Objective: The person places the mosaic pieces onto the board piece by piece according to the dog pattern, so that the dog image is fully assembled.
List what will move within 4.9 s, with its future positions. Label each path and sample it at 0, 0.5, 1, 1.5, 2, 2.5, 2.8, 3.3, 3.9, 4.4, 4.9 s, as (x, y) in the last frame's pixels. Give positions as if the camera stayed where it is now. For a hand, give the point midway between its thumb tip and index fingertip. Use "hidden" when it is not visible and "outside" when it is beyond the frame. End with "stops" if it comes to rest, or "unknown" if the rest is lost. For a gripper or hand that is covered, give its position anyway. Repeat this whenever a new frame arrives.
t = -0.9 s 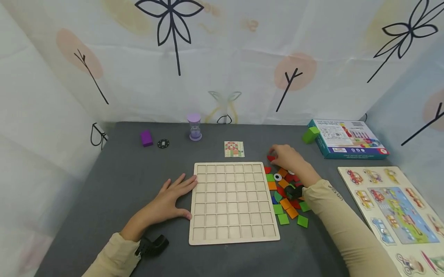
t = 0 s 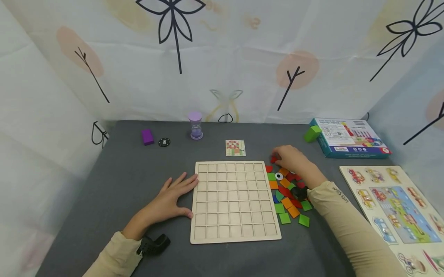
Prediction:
red quarter-circle tile: (275, 159) (237, 159) (212, 166) stops
orange square tile: (284, 172) (284, 172) (284, 172) (284, 172) (284, 172) (283, 170) (279, 165) (226, 165) (222, 166) stops
right hand: (271, 161) (233, 163) (209, 169) (218, 164) (275, 169) (278, 173) (274, 168) (222, 167) (217, 168) (245, 162) (272, 168)

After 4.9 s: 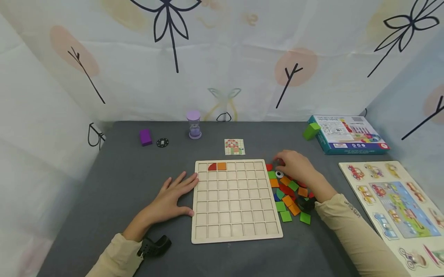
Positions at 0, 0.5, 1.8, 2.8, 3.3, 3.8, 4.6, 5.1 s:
red quarter-circle tile: (269, 167) (270, 163) (232, 164) stops
red quarter-circle tile: (291, 175) (291, 175) (291, 175) (291, 175) (293, 174) (241, 165) (202, 175) (202, 176)
right hand: (271, 167) (269, 164) (227, 166) (285, 174) (290, 177) (239, 169) (200, 177) (227, 172)

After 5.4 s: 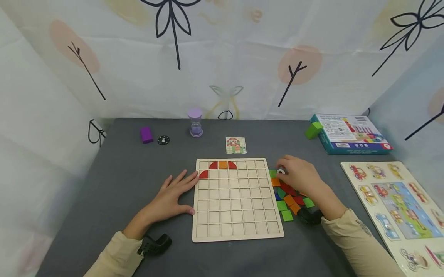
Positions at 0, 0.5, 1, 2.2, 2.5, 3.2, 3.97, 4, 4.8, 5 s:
green square tile: (273, 174) (273, 174) (273, 173) (204, 182) stops
red quarter-circle tile: (300, 174) (300, 174) (300, 174) (300, 174) (300, 174) (300, 174) (296, 173) (296, 173) (227, 185) (205, 188)
right hand: (272, 175) (281, 180) (269, 173) (199, 185) (197, 185) (283, 171) (291, 174) (291, 174) (222, 188) (203, 191)

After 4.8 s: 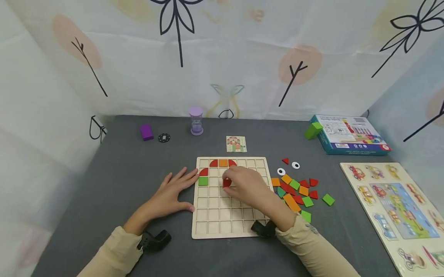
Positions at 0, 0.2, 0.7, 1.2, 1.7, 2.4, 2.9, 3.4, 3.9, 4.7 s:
red quarter-circle tile: (227, 182) (206, 185) (201, 190) stops
round black-and-white eye tile: (281, 172) (281, 172) (281, 172) (281, 172) (281, 172) (280, 171) (265, 166) (215, 172) stops
right hand: (222, 186) (203, 189) (197, 193) (198, 192) (197, 191) (276, 173) (259, 169) (211, 173) (208, 172) (281, 161)

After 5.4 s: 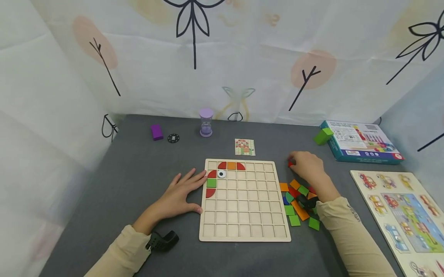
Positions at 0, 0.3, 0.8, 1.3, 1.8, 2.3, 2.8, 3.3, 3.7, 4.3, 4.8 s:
small red triangle tile: (291, 163) (291, 161) (262, 164) (232, 173) stops
round black-and-white eye tile: (304, 171) (304, 171) (304, 171) (304, 171) (304, 171) (304, 171) (304, 170) (285, 167) (246, 172) (242, 174) (242, 175)
right hand: (287, 164) (288, 165) (258, 167) (230, 176) (219, 175) (232, 169) (298, 170) (279, 169) (240, 176) (241, 176) (299, 183)

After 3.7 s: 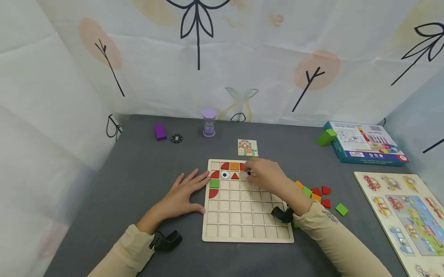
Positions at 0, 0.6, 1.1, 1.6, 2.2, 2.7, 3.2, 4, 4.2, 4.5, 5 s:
red quarter-circle tile: (316, 191) (316, 191) (317, 190) (317, 190) (315, 183) (313, 180) (239, 178) (225, 185) stops
right hand: (243, 176) (244, 177) (302, 184) (313, 193) (312, 186) (309, 183) (238, 182) (228, 185) (254, 178) (301, 180) (318, 186)

